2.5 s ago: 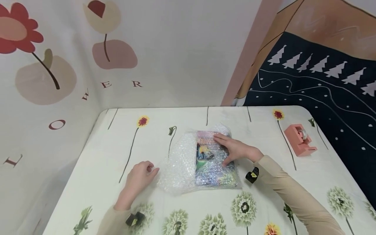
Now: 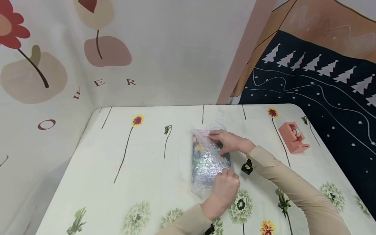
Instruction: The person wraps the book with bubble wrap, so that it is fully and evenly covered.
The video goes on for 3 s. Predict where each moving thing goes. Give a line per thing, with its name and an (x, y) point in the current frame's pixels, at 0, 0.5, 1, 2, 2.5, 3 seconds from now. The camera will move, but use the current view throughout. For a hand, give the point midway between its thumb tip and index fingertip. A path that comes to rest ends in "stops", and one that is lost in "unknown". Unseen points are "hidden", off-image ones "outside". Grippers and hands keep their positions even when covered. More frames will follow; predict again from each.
left hand: (228, 178) (229, 181) (216, 168) (211, 156) stops
right hand: (208, 146) (206, 146) (207, 147) (208, 147) (208, 146) (231, 136)

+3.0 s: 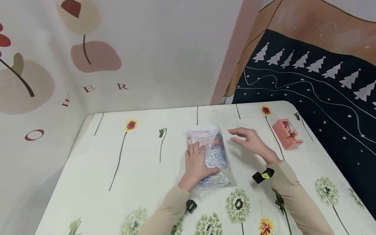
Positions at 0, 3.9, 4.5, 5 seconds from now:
right hand: (225, 136) (299, 151) (302, 154) (293, 154)

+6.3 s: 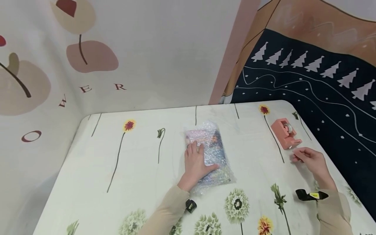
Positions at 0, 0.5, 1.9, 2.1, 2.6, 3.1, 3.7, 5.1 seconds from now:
piece of clear tape: (293, 157) (280, 147) (214, 146) (212, 146) (211, 147) (211, 147) (209, 146) hidden
right hand: (290, 152) (277, 145) (211, 148) (207, 149) (207, 149) (208, 151) (206, 149) (212, 153)

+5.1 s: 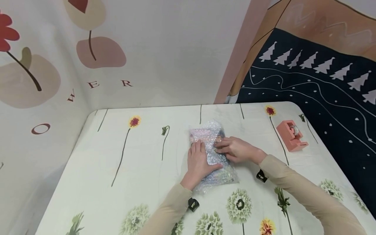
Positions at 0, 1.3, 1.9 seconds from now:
right hand: (216, 152) (209, 157) (213, 155)

